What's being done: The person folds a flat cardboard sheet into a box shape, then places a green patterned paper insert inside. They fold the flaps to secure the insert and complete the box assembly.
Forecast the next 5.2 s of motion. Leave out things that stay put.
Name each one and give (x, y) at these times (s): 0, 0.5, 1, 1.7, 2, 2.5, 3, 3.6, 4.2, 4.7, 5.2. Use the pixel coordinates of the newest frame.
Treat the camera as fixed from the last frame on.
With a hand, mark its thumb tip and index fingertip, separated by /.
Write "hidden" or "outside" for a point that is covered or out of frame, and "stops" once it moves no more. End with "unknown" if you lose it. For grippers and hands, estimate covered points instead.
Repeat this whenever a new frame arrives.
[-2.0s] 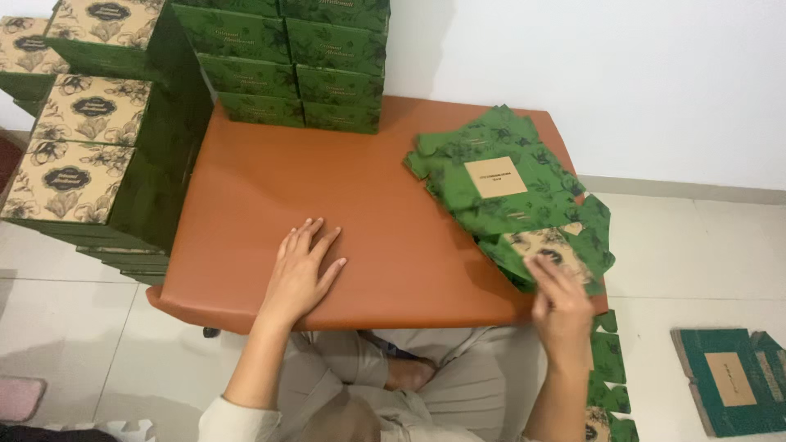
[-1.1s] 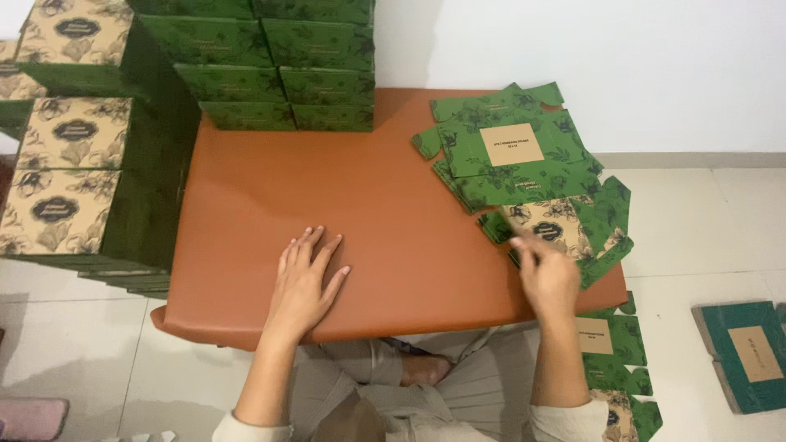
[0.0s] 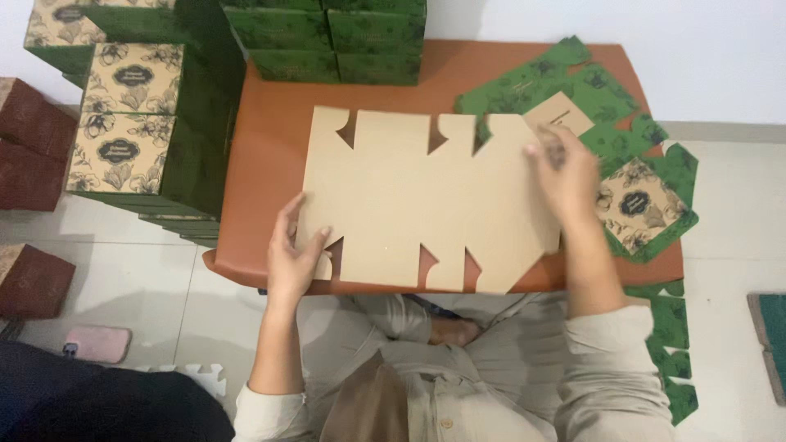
green floral cardboard box blank with tan inside: (430, 200) (429, 198) (429, 207) (428, 211) (426, 205) (429, 205) (430, 206) (430, 206) (419, 196) (411, 199) (407, 202)
left hand: (325, 229)/(301, 193) (323, 243)/(330, 216) (367, 302)/(379, 257) (372, 263)/(357, 264) (371, 262)/(353, 268) (372, 260)/(356, 264) (371, 261)/(356, 263) (368, 266)/(351, 247) (327, 245)/(340, 247) (343, 262)/(367, 251) (415, 264)/(405, 252)
right hand: (530, 147)/(541, 126) (394, 292)/(387, 246) (401, 297)/(390, 258) (402, 241)/(405, 205) (402, 234)/(410, 201) (378, 269)/(374, 262) (416, 262)/(413, 257) (410, 276)/(415, 252) (444, 291)/(441, 243) (440, 282)/(431, 253) (437, 238)/(444, 233)

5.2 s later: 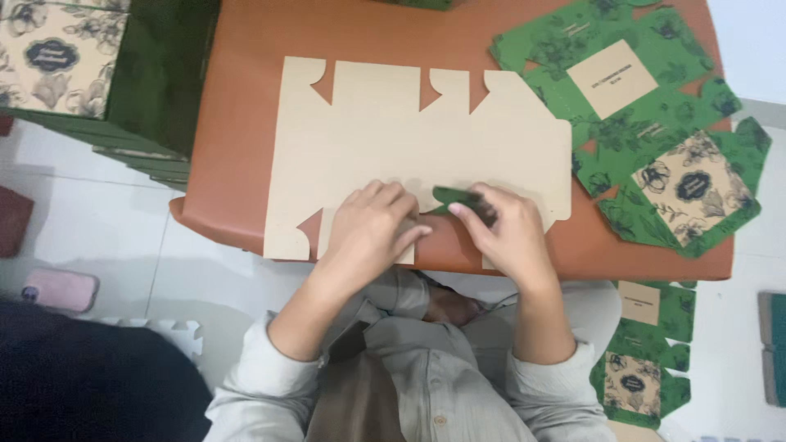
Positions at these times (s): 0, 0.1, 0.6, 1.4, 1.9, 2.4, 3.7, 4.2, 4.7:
green floral cardboard box blank with tan inside: (420, 160) (420, 159) (420, 156) (418, 154) (424, 141) (418, 126) (415, 126) (398, 126) (420, 124)
left hand: (423, 235)/(412, 219) (424, 222)/(414, 213) (425, 217)/(420, 195) (424, 214)/(427, 214) (418, 207)/(426, 206) (454, 248)/(466, 197) (462, 240)/(470, 182) (260, 224)/(253, 158) (289, 224)/(293, 172)
right hand: (452, 206)/(461, 202) (457, 204)/(469, 208) (433, 202)/(475, 154) (482, 291)/(499, 208) (514, 242)/(491, 218) (516, 193)/(505, 191) (537, 191)/(528, 151) (460, 239)/(485, 240) (370, 225)/(362, 166)

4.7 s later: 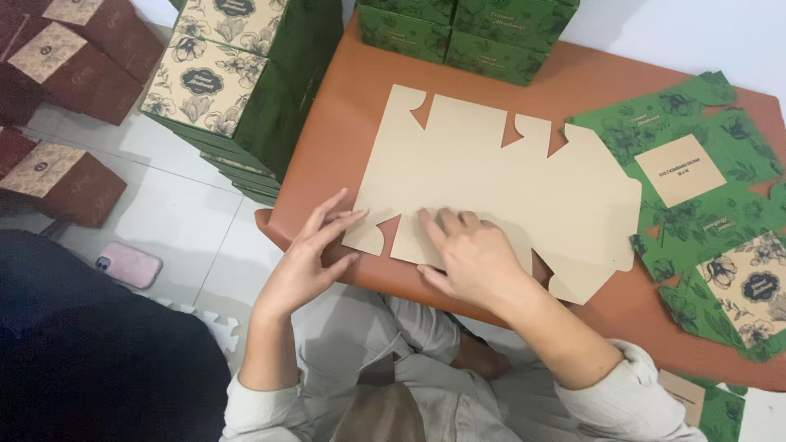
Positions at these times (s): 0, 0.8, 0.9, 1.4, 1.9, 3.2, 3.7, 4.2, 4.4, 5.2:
green floral cardboard box blank with tan inside: (489, 190) (493, 193) (492, 194) (493, 193) (495, 192) (458, 245) (414, 234) (454, 201) (456, 199) (450, 198)
left hand: (354, 259)/(369, 214) (365, 208)/(355, 204) (363, 204)/(355, 202) (366, 199)/(351, 196) (366, 200)/(354, 189) (306, 275)/(337, 246) (383, 362)/(399, 349) (539, 303)/(554, 277) (526, 294)/(543, 265) (534, 260)/(522, 252)
right hand: (424, 273)/(426, 217) (392, 213)/(397, 208) (391, 210)/(394, 207) (382, 210)/(375, 211) (392, 214)/(393, 213) (453, 341)/(409, 356) (525, 267)/(512, 271) (559, 294)/(547, 274) (565, 293)/(550, 277) (547, 261)/(598, 215)

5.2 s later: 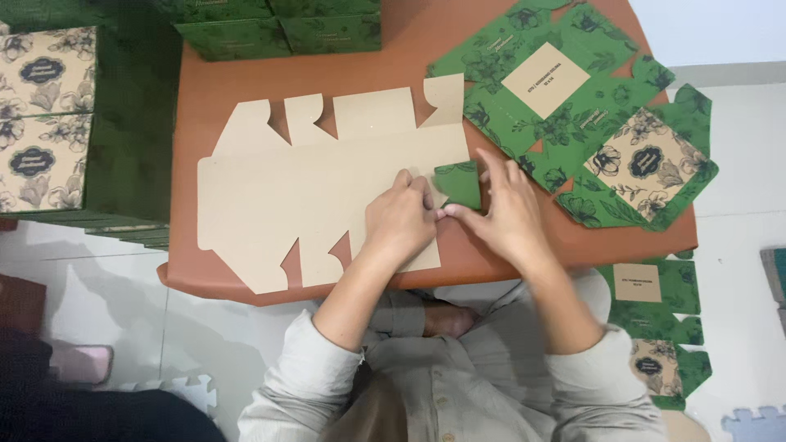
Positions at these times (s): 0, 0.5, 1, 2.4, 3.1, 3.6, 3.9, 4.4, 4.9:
left hand: (440, 213)/(427, 210) (438, 216)/(426, 214) (383, 297)/(375, 225) (371, 242)/(372, 237) (362, 239)/(366, 234) (357, 278)/(361, 244) (309, 279)/(321, 251) (306, 246)/(300, 243) (306, 239)/(293, 229)
right hand: (449, 210)/(479, 150) (482, 209)/(483, 158) (471, 240)/(460, 227) (419, 212)/(421, 192) (438, 225)/(430, 226) (406, 250)/(398, 241) (394, 252)/(384, 234) (342, 232)/(344, 231) (318, 239)/(338, 207)

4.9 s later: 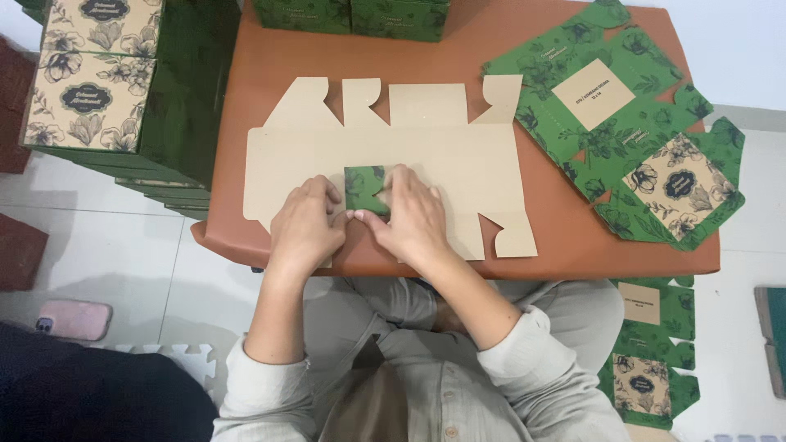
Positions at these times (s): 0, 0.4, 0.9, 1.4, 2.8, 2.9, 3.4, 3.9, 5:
green floral cardboard box blank with tan inside: (387, 167) (389, 169) (389, 171) (393, 174) (392, 172) (391, 174) (385, 177) (395, 215) (427, 170)
left hand: (348, 216)/(337, 204) (349, 219)/(337, 205) (286, 246)/(301, 224) (284, 218)/(271, 214) (272, 217)/(231, 174) (282, 210)/(240, 168) (270, 229)/(279, 229) (269, 158)/(252, 174) (364, 280)/(400, 256)
right hand: (361, 217)/(385, 189) (394, 215)/(394, 164) (376, 233)/(362, 231) (329, 213)/(334, 211) (332, 233)/(337, 226) (331, 235)/(335, 220) (535, 236)/(515, 204) (523, 259)/(508, 220) (466, 287)/(459, 258)

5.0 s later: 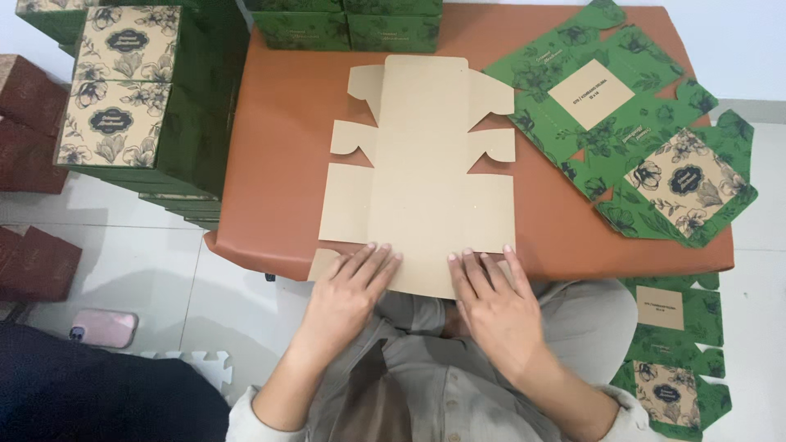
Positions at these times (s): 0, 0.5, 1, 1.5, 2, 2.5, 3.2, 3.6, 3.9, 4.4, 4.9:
green floral cardboard box blank with tan inside: (420, 172) (423, 161) (422, 158) (422, 157) (421, 157) (427, 201) (428, 164) stops
left hand: (362, 281)/(396, 256) (364, 237)/(367, 229) (382, 244)/(394, 218) (398, 268)/(401, 231) (401, 278)/(398, 201) (345, 274)/(375, 255) (358, 158)/(362, 163) (351, 185)/(346, 107) (378, 170)/(368, 135) (406, 213)/(419, 179) (402, 213)/(411, 176)
right hand: (462, 286)/(454, 257) (464, 245)/(458, 236) (465, 229)/(465, 191) (406, 273)/(405, 239) (430, 280)/(437, 214) (488, 280)/(463, 265) (473, 167)/(460, 152) (467, 171)/(467, 148) (468, 169)/(472, 146) (431, 216)/(430, 184) (428, 249)/(432, 208)

